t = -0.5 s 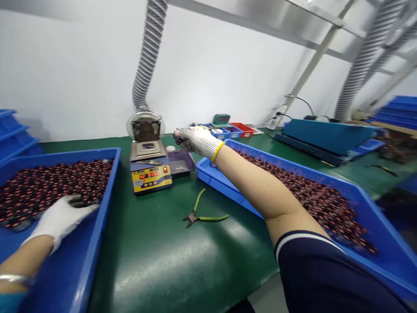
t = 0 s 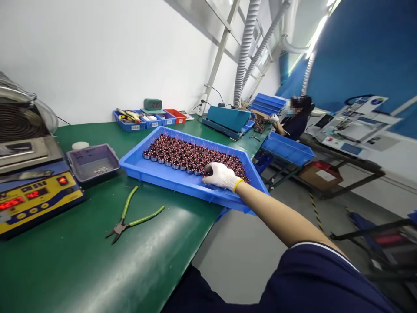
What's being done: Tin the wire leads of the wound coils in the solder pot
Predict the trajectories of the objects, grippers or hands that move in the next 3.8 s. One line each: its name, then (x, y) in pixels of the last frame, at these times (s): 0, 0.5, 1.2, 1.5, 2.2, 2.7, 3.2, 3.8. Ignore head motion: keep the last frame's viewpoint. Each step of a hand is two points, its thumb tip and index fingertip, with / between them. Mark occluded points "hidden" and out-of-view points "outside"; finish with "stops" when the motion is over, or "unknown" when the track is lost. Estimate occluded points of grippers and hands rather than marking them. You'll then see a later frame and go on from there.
wound copper coil with wire leads: hidden outside outside (39, 234) (26, 128) outside outside outside

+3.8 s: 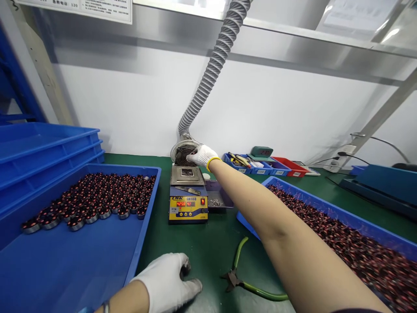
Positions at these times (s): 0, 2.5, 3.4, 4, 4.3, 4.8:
wound copper coil with wire leads: hidden hidden (199, 218) (194, 156) (186, 156) (183, 159)
right hand: (187, 157)/(192, 157) outside (193, 225)/(192, 204) (189, 157)/(194, 161) (181, 159)/(188, 158) (179, 163)/(186, 161)

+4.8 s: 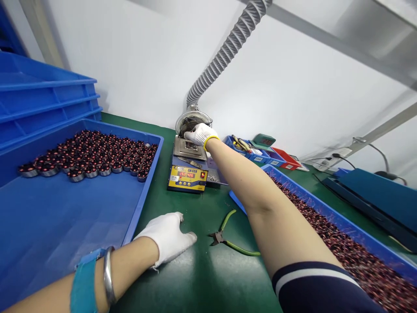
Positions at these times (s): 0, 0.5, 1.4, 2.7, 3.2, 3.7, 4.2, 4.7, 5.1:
wound copper coil with wire leads: (190, 130) (192, 130) (196, 130) (318, 222) (312, 246) hidden hidden hidden hidden
wound copper coil with wire leads: hidden hidden hidden hidden hidden hidden (135, 176) (136, 177) (143, 171)

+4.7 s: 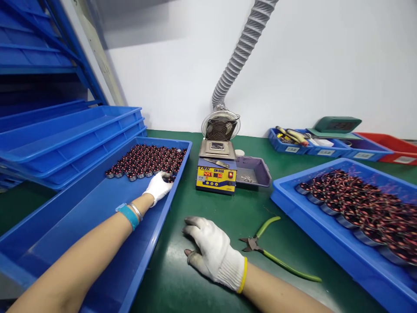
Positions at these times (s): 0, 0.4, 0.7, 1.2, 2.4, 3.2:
wound copper coil with wire leads: (168, 178) (170, 172) (210, 197) (221, 194) (236, 144) (225, 208)
left hand: (180, 183)/(174, 176) (184, 173)/(175, 169) (223, 203)/(205, 193) (219, 193)/(217, 184) (211, 192)/(211, 190) (210, 194)/(208, 195)
right hand: (189, 254)/(184, 232) (199, 226)/(203, 200) (206, 207)/(211, 191) (223, 202)/(216, 185) (231, 132)/(229, 141) (227, 219)/(220, 195)

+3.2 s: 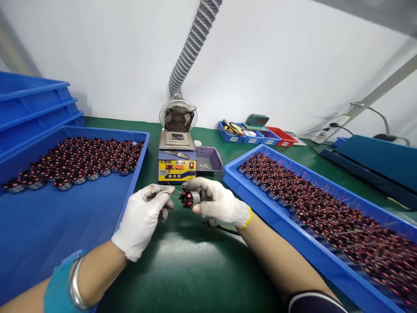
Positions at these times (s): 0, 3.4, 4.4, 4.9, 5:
wound copper coil with wire leads: (190, 199) (190, 120) (273, 172) (295, 209) hidden
right hand: (192, 210)/(183, 188) (187, 114)/(186, 123) (275, 167)/(270, 161) (285, 210)/(295, 214) unknown

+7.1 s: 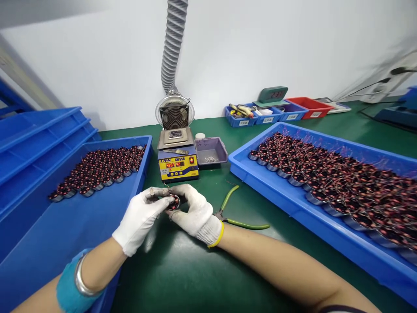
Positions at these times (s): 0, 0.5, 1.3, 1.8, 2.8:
wound copper coil with wire leads: (173, 203) (173, 202) (168, 212) (167, 215) (170, 212)
left hand: (176, 195)/(171, 192) (170, 195)/(168, 191) (173, 198)/(172, 194) (169, 197)/(168, 193) (156, 199)/(155, 199)
right hand: (170, 209)/(169, 192) (168, 209)/(170, 191) (163, 221)/(164, 200) (162, 226)/(163, 204) (165, 226)/(159, 201)

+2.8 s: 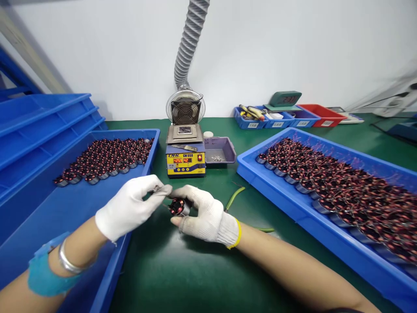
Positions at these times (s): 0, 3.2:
wound copper coil with wire leads: (179, 207) (233, 122)
left hand: (167, 192)/(165, 193) (185, 214)/(178, 218)
right hand: (174, 220)/(168, 195) (227, 122)/(229, 125)

